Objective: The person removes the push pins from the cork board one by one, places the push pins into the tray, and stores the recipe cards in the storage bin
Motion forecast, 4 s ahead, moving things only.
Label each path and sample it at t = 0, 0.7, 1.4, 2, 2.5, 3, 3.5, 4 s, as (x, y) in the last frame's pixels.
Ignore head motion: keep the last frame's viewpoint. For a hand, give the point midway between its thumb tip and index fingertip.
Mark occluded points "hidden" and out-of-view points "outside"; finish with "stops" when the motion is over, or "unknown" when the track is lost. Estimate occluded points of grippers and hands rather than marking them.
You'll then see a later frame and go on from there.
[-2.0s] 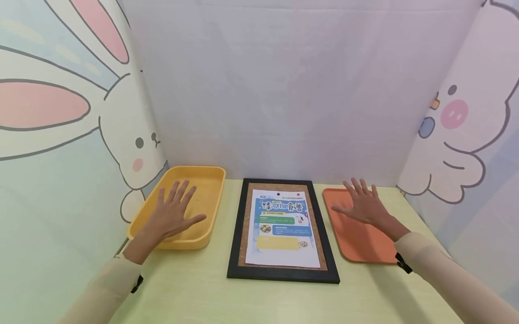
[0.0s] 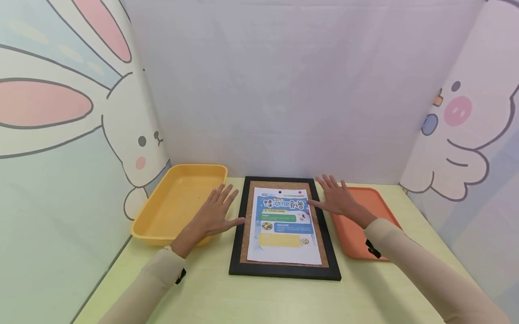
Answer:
left hand: (239, 207) (250, 212) (256, 213) (258, 217) (256, 221) (256, 222) unknown
right hand: (315, 191) (303, 194) (291, 196) (284, 196) stops

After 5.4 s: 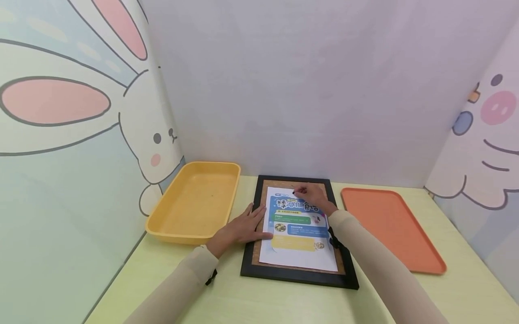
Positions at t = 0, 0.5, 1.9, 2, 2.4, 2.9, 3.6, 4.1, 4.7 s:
black push pin: (294, 192) (295, 192) (306, 190) (308, 190) (315, 191) (325, 191) (334, 192) (341, 194) (346, 196)
right hand: (296, 194) (297, 194) (309, 192) (310, 193) (317, 193) (327, 193) (338, 194) (345, 196) (351, 198)

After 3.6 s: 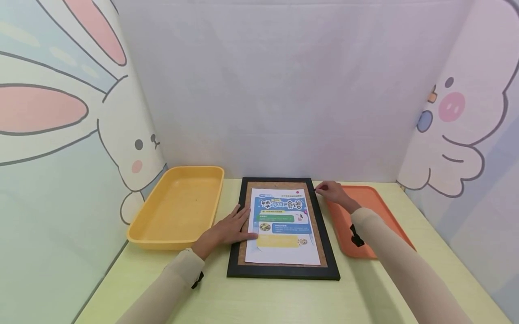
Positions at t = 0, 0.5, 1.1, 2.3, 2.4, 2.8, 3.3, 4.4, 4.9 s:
black push pin: (315, 190) (321, 192) (326, 193) (327, 195) stops
right hand: (319, 192) (325, 193) (330, 195) (331, 196) (332, 196) (332, 196) (332, 196) (331, 193) (325, 190)

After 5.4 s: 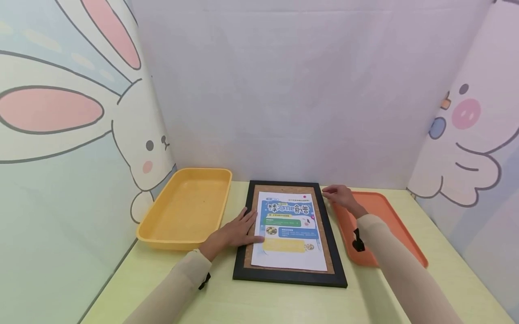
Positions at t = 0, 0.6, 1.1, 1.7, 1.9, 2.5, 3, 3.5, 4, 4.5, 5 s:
right hand: (326, 194) (319, 195) (312, 196) (306, 197) stops

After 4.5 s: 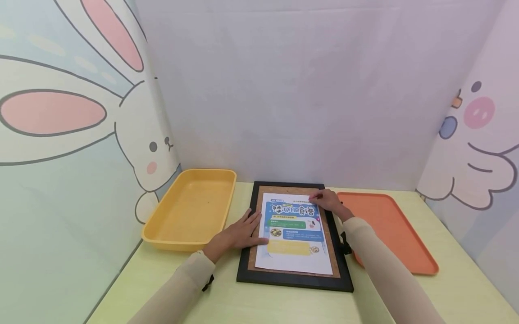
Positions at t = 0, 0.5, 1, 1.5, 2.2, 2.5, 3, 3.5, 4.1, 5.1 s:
red push pin: (310, 199) (309, 199) (309, 199) (311, 199) (318, 197) (326, 197) (334, 199) (343, 202) (345, 205) (346, 207)
right hand: (312, 201) (312, 202) (312, 202) (313, 203) (320, 200) (329, 199) (337, 200) (346, 205) (348, 208) (349, 209)

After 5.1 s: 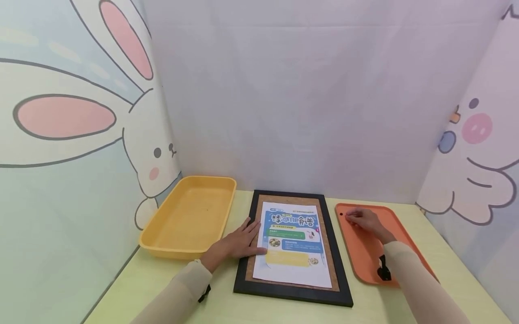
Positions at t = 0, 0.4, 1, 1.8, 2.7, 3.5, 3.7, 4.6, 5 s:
right hand: (350, 220) (350, 220) (350, 220) (352, 219) (349, 218) (345, 221) (343, 220) (337, 220) (334, 221)

